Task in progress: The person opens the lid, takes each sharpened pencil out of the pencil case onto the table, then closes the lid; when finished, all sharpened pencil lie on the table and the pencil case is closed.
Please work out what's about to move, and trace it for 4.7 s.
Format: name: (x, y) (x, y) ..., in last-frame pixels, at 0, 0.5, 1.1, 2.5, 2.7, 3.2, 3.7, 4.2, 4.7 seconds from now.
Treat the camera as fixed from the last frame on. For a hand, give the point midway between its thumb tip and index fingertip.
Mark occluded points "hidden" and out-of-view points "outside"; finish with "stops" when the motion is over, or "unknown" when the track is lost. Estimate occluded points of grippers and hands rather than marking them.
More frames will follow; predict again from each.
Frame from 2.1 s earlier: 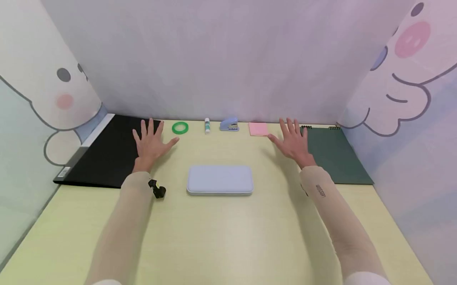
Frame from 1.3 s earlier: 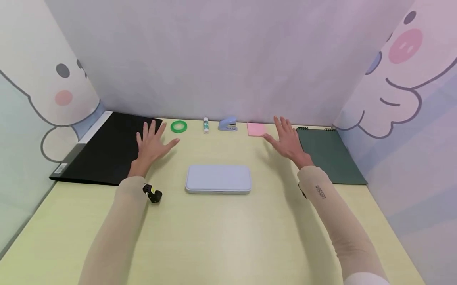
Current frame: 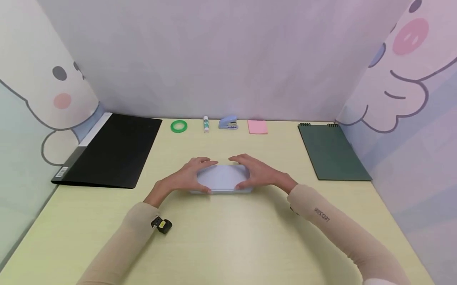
light blue pencil case: (221, 179) (222, 179) (222, 179) (223, 179) (223, 179) (221, 177) (221, 174) (221, 168) (221, 166)
left hand: (214, 178) (215, 183) (215, 182) (216, 182) (213, 182) (199, 175) (194, 168) (192, 166) (198, 170)
right hand: (232, 174) (229, 184) (229, 182) (230, 181) (231, 180) (233, 167) (235, 152) (236, 141) unknown

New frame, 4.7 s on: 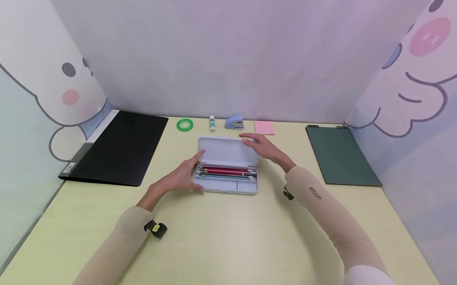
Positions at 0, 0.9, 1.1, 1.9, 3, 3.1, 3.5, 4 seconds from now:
left hand: (203, 170) (208, 178) stops

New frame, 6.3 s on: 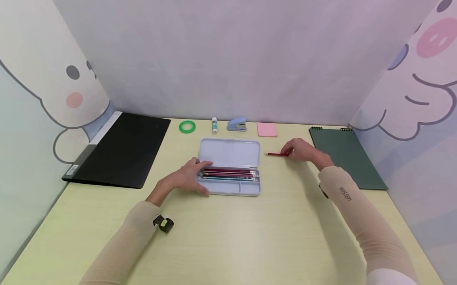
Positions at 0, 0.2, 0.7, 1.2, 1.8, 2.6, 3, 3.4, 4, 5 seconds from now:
red pencil with white eraser: hidden hidden hidden hidden (228, 172) (228, 171) (229, 170) (236, 169) (260, 163) (294, 160)
right hand: (288, 155) (287, 155) (283, 149) (250, 154) (229, 177) (227, 174) (225, 174) (232, 171) (256, 165) (292, 161)

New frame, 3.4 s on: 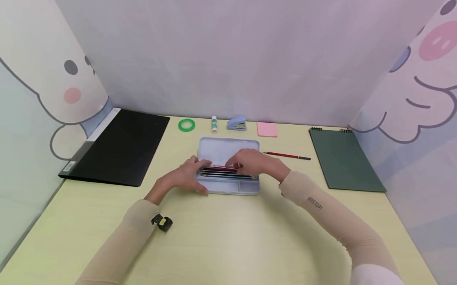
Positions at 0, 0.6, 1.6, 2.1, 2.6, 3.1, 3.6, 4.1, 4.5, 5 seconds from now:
red pencil with white eraser: (236, 169) (259, 163) (294, 160) (291, 159) stops
right hand: (231, 171) (255, 165) (292, 161) (288, 162) (289, 161) (290, 159) (294, 155) (284, 151) (260, 150) (235, 169)

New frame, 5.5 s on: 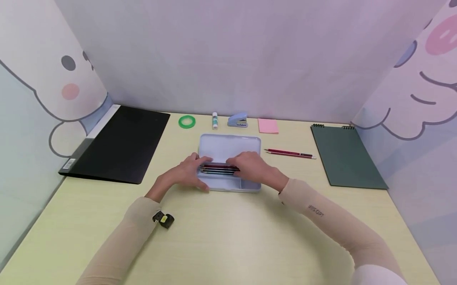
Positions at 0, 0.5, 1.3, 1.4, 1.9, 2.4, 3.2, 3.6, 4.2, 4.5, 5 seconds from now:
dark navy pencil with white eraser: hidden hidden (228, 170) (228, 169) (228, 170) (229, 170) (233, 169) (239, 166) (271, 154) (287, 152) (293, 157)
right hand: (230, 172) (228, 170) (224, 169) (224, 169) (223, 172) (222, 172) (224, 170) (231, 168) (268, 156) (285, 153) (292, 158)

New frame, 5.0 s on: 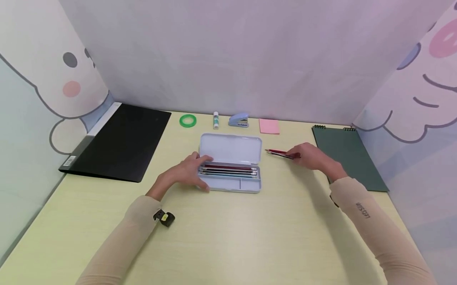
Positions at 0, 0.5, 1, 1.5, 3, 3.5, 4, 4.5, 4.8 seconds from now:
right hand: (293, 159) (295, 159) (290, 154) (247, 161) (225, 170) stops

